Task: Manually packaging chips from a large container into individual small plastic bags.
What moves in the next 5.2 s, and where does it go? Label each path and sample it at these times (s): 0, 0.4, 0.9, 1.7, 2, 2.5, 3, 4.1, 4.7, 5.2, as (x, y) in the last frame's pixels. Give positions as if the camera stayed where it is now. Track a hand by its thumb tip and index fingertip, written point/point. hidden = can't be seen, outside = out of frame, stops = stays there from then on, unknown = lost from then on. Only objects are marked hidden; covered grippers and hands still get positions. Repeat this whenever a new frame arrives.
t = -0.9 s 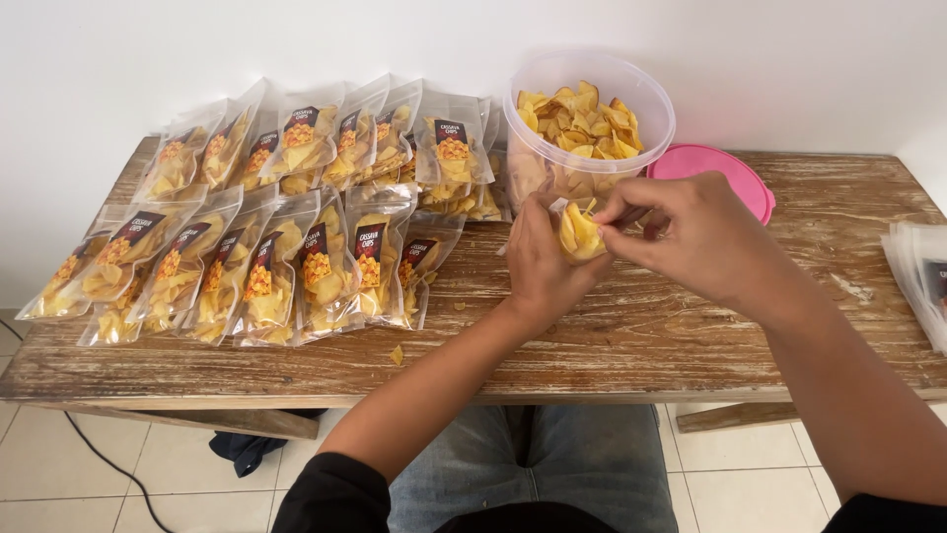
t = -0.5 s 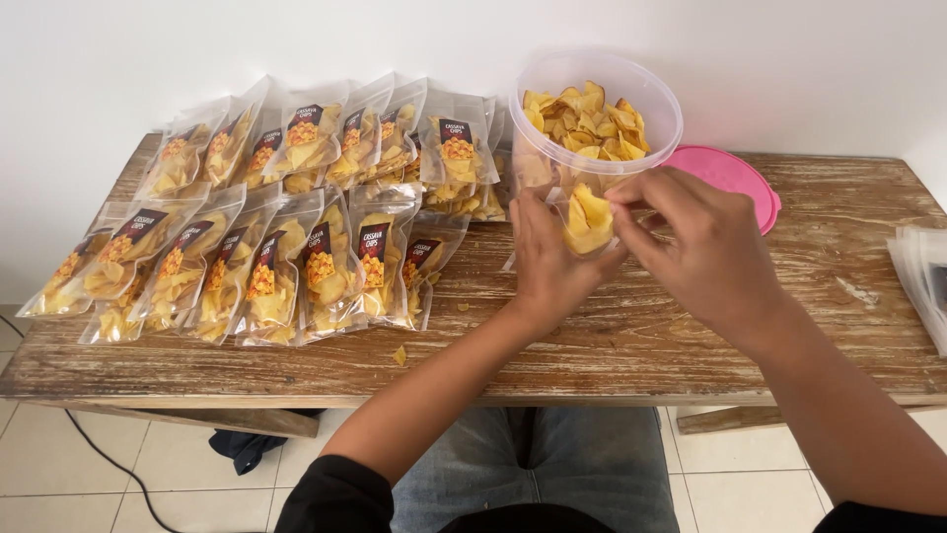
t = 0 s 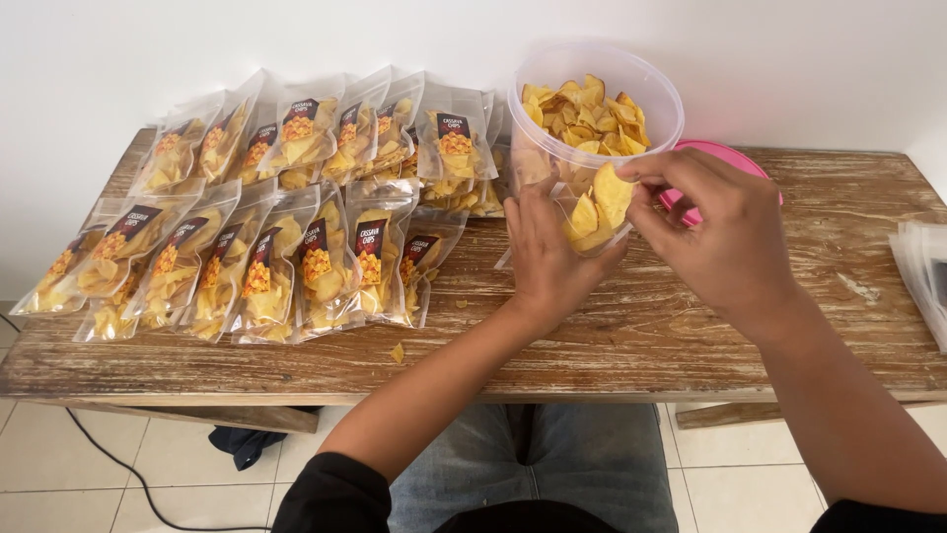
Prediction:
clear zip bag of chips: (582, 230) (586, 228) (583, 236) (585, 239) (583, 240) (585, 232) (597, 259) (595, 250) (593, 255) (600, 263)
large yellow cassava chip: (613, 194) (662, 200) (594, 225) (610, 232) (591, 239) hidden hidden hidden hidden hidden
left hand: (625, 240)/(558, 188) (631, 245)/(569, 178) (626, 244)/(574, 196) (633, 246)/(579, 195) (627, 241)/(573, 194) (636, 245)/(558, 186) (637, 241)/(605, 181) (624, 219)/(601, 190) (620, 223)/(596, 186) (620, 221)/(616, 213)
right hand: (641, 189)/(623, 172) (682, 178)/(631, 179) (612, 218)/(617, 222) (621, 226)/(624, 233) (600, 221)/(597, 221) (595, 277)/(590, 233) (623, 248)/(600, 230) (628, 227)/(626, 215) (639, 224)/(633, 210) (637, 221)/(631, 214)

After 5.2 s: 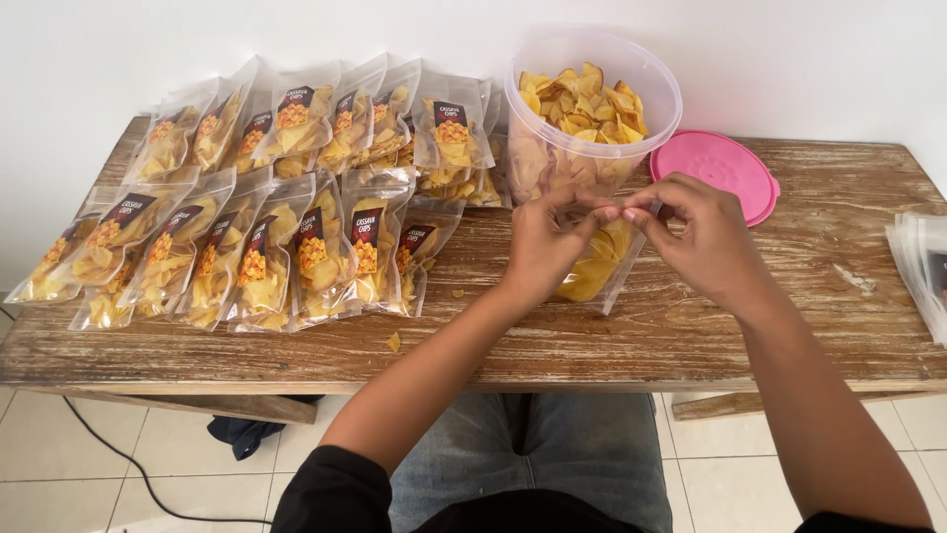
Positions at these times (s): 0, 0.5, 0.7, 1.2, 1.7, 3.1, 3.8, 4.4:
clear zip bag of chips: (596, 253) (589, 248) (591, 252) (590, 243) (583, 242) (596, 249) (617, 238) (594, 225)
left hand: (617, 211)/(613, 202) (610, 197)/(606, 200) (605, 192)/(603, 193) (600, 193)/(597, 199) (583, 191)/(587, 205) (570, 177)/(587, 183) (617, 214)/(590, 191) (614, 279)/(578, 169)
right hand: (633, 211)/(628, 203) (623, 203)/(620, 202) (620, 200)/(619, 200) (617, 196)/(622, 194) (588, 201)/(596, 196) (646, 202)/(623, 201) (669, 214)/(650, 206) (670, 221)/(654, 188)

